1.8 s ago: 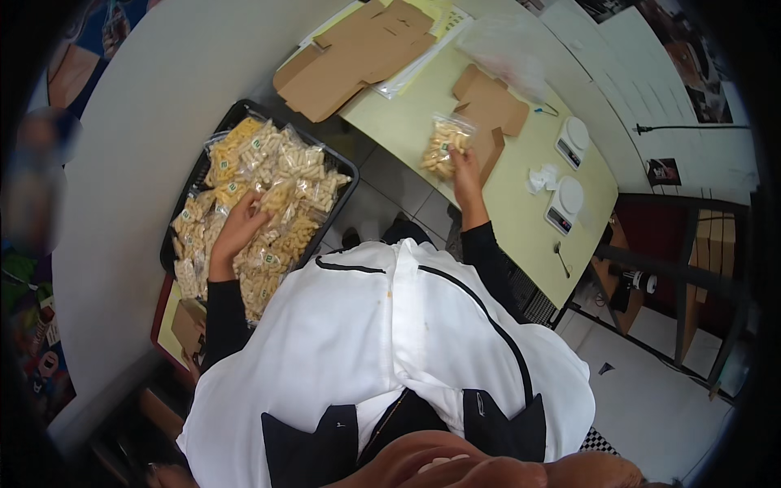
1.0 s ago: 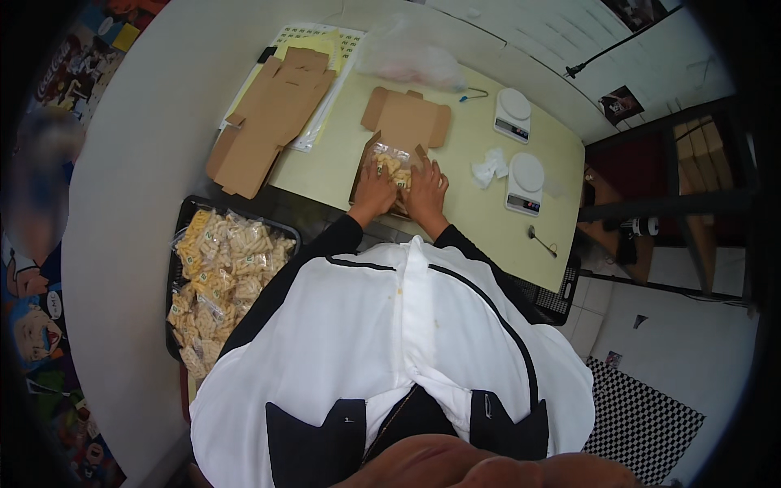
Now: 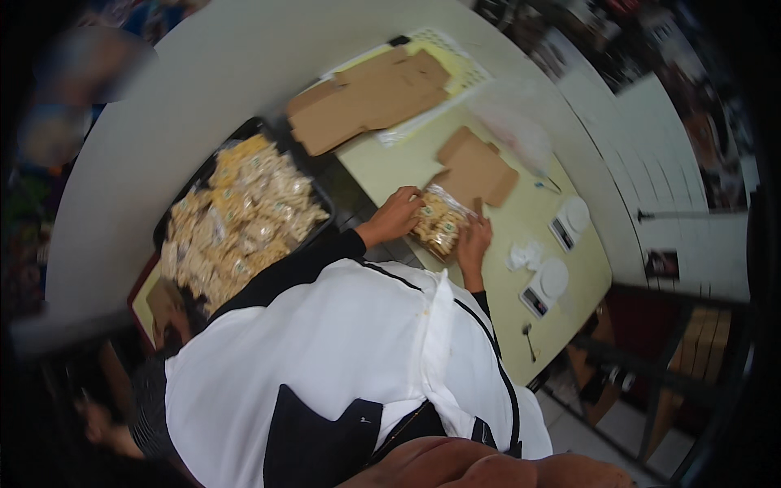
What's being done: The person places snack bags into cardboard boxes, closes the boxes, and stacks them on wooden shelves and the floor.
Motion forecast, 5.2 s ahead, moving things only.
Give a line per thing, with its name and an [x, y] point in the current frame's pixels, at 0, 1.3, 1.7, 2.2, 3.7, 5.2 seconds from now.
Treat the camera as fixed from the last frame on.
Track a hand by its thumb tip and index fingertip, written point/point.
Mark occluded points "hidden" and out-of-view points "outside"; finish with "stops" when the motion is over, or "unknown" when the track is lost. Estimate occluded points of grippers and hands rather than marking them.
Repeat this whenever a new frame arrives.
clear snack bag: hidden [200, 228] [318, 187] [437, 212] [455, 224] [448, 232]
left hand: [418, 221]/[422, 205] [226, 248]/[223, 250] [325, 207]/[326, 197] [411, 209]/[413, 196] [438, 217]/[443, 190] [416, 200]/[417, 193]
right hand: [461, 227]/[469, 215] [357, 219]/[354, 210] [327, 224]/[337, 205] [444, 224]/[459, 209] [473, 206]/[492, 205] [465, 236]/[469, 234]

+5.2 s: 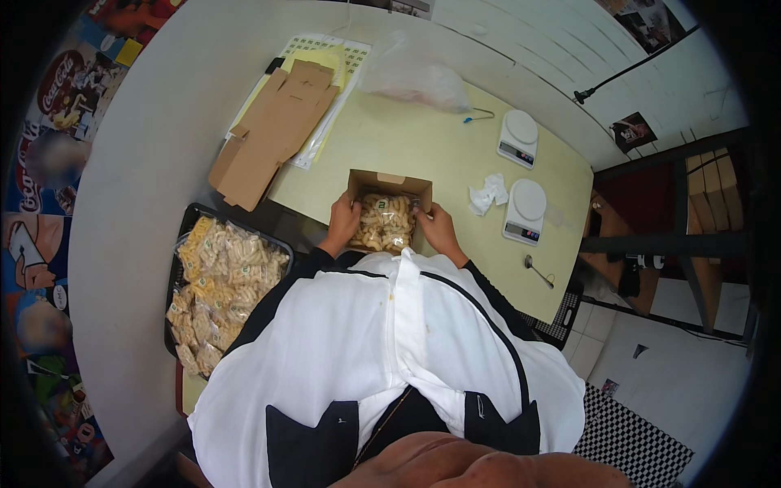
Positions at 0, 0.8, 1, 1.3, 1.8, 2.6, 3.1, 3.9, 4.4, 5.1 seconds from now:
cardboard box with hinged lid: [388, 212] [401, 199] [404, 203] [403, 200] [404, 197] [407, 195] [407, 198] [402, 198] [419, 225] [460, 302]
left hand: [357, 203]/[356, 195] [370, 208]/[373, 177] [370, 205]/[373, 183] [389, 215]/[371, 182] [388, 214]/[370, 180] [388, 215]/[371, 181] [389, 217]/[371, 182] [385, 217]/[373, 187] [400, 241]/[392, 209] [441, 312]/[437, 274]
right hand: [417, 212]/[423, 207] [421, 227]/[430, 184] [423, 239]/[432, 187] [416, 237]/[431, 187] [412, 234]/[405, 208] [410, 234]/[404, 212] [403, 235]/[396, 217] [423, 211]/[445, 200] [439, 242]/[451, 230] [442, 338]/[483, 341]

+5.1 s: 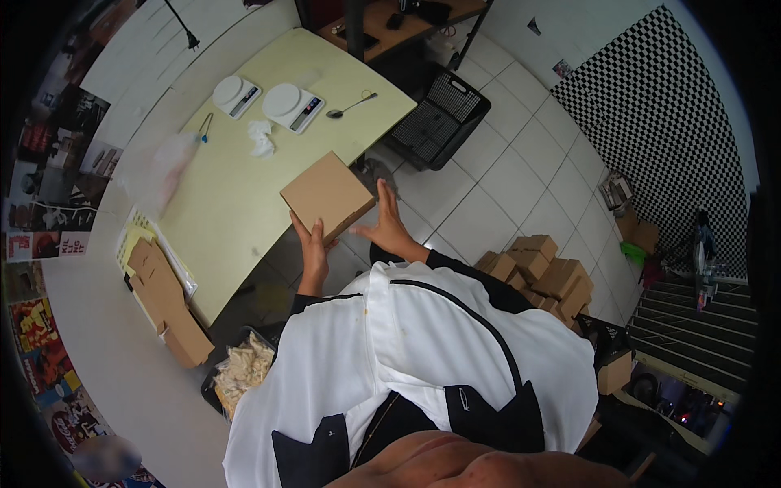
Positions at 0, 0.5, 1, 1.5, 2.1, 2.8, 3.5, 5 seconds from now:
cardboard box with hinged lid: [327, 198] [391, 100] outside outside outside outside hidden hidden
left hand: [320, 220]/[295, 212] [384, 132]/[354, 119] [406, 96]/[401, 85] [371, 124]/[366, 117] [358, 136]/[352, 129] [278, 267]/[273, 259] [253, 320]/[249, 314] [195, 331]/[196, 333]
right hand: [356, 226]/[379, 184] [418, 133]/[409, 108] outside outside outside [313, 188]/[300, 186] [278, 246]/[262, 245] [268, 236]/[259, 233]

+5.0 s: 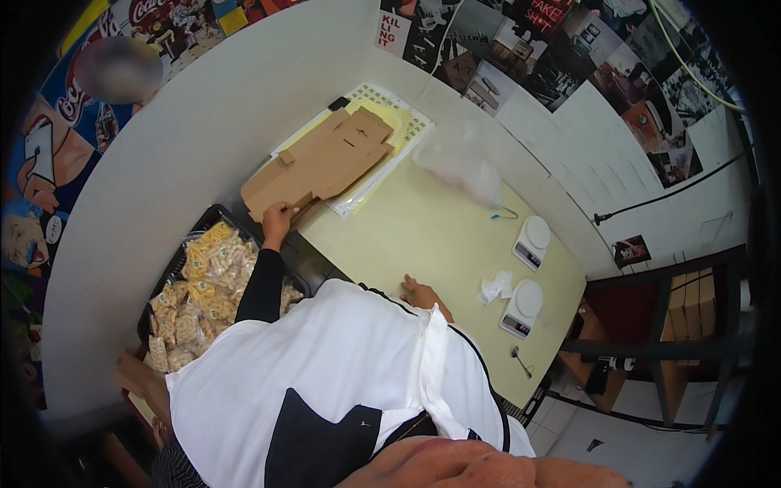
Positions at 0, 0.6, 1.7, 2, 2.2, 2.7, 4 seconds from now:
flat cardboard box blank: [317, 163] [340, 201] [421, 265] [422, 254] [421, 255] [417, 258] [419, 250]
left hand: [293, 208]/[290, 207] [333, 248]/[340, 234] [265, 272]/[264, 260] [204, 276]/[200, 268] [184, 292]/[181, 285] [215, 304]/[206, 289] [215, 285]/[208, 267]
right hand: [401, 298]/[402, 284] [402, 276]/[402, 271] [434, 301]/[439, 288] [434, 301]/[456, 292] [427, 310]/[446, 297] [402, 312]/[407, 297] [408, 314]/[419, 309]

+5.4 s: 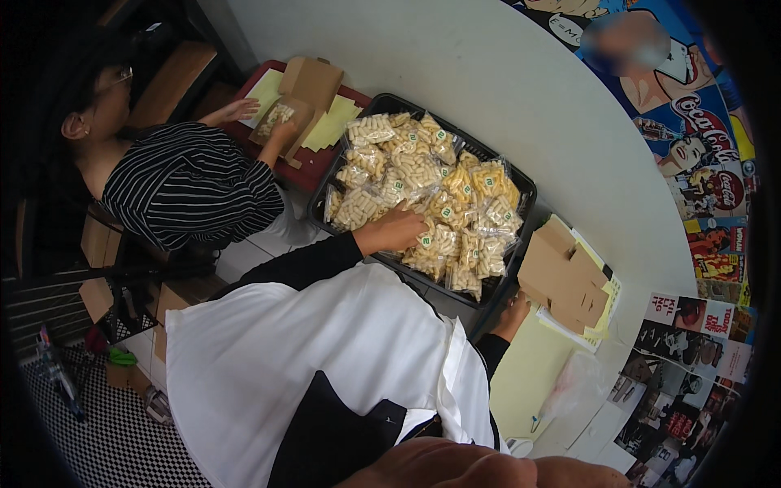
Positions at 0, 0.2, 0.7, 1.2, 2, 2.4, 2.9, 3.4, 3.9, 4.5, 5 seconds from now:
closed cardboard box: hidden hidden hidden hidden [115, 244] [115, 244] [115, 244] [115, 244] [115, 244] [120, 233] [136, 244]
left hand: [415, 244]/[426, 232] [426, 263]/[439, 252] [438, 342]/[439, 334] [413, 414]/[418, 399] [373, 430]/[376, 425] [322, 420]/[313, 420] [286, 412]/[279, 412] [266, 399]/[263, 396] [232, 364]/[231, 360] [106, 252]/[115, 250] [124, 254]/[127, 252]
right hand: [522, 291]/[527, 293] [508, 312]/[510, 309] [446, 382]/[451, 381] [354, 387]/[355, 389] [328, 297]/[326, 293] [317, 293]/[313, 288] [276, 309]/[273, 305] [275, 317]/[273, 311] [235, 296]/[234, 292] [113, 194]/[132, 187] [129, 213]/[139, 210]

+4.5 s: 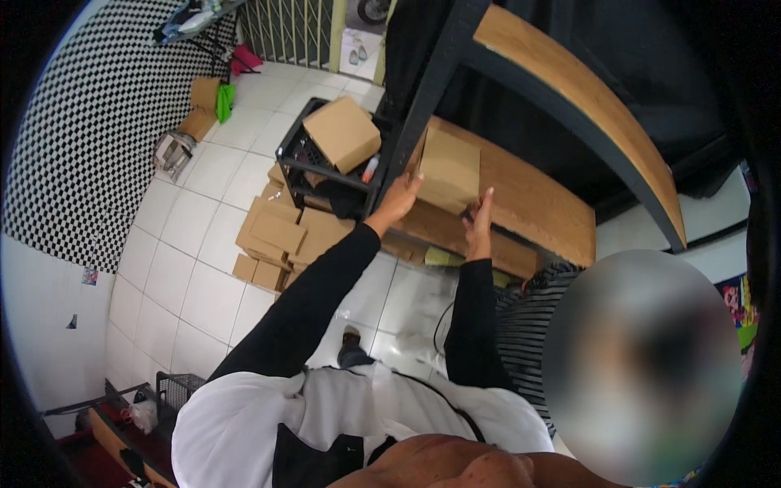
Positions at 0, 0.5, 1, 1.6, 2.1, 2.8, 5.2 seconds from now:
closed cardboard box: [450, 165] [441, 193] [252, 279] [99, 442] hidden hidden hidden
closed cardboard box: [443, 199] [433, 229] [280, 299] [126, 433] hidden hidden hidden
left hand: [421, 176]/[409, 174] [413, 202]/[404, 190] [257, 314]/[246, 306] [126, 463]/[130, 459] unknown
right hand: [491, 190]/[481, 196] [472, 221]/[461, 216] [302, 266]/[296, 260] [95, 408]/[102, 406] unknown

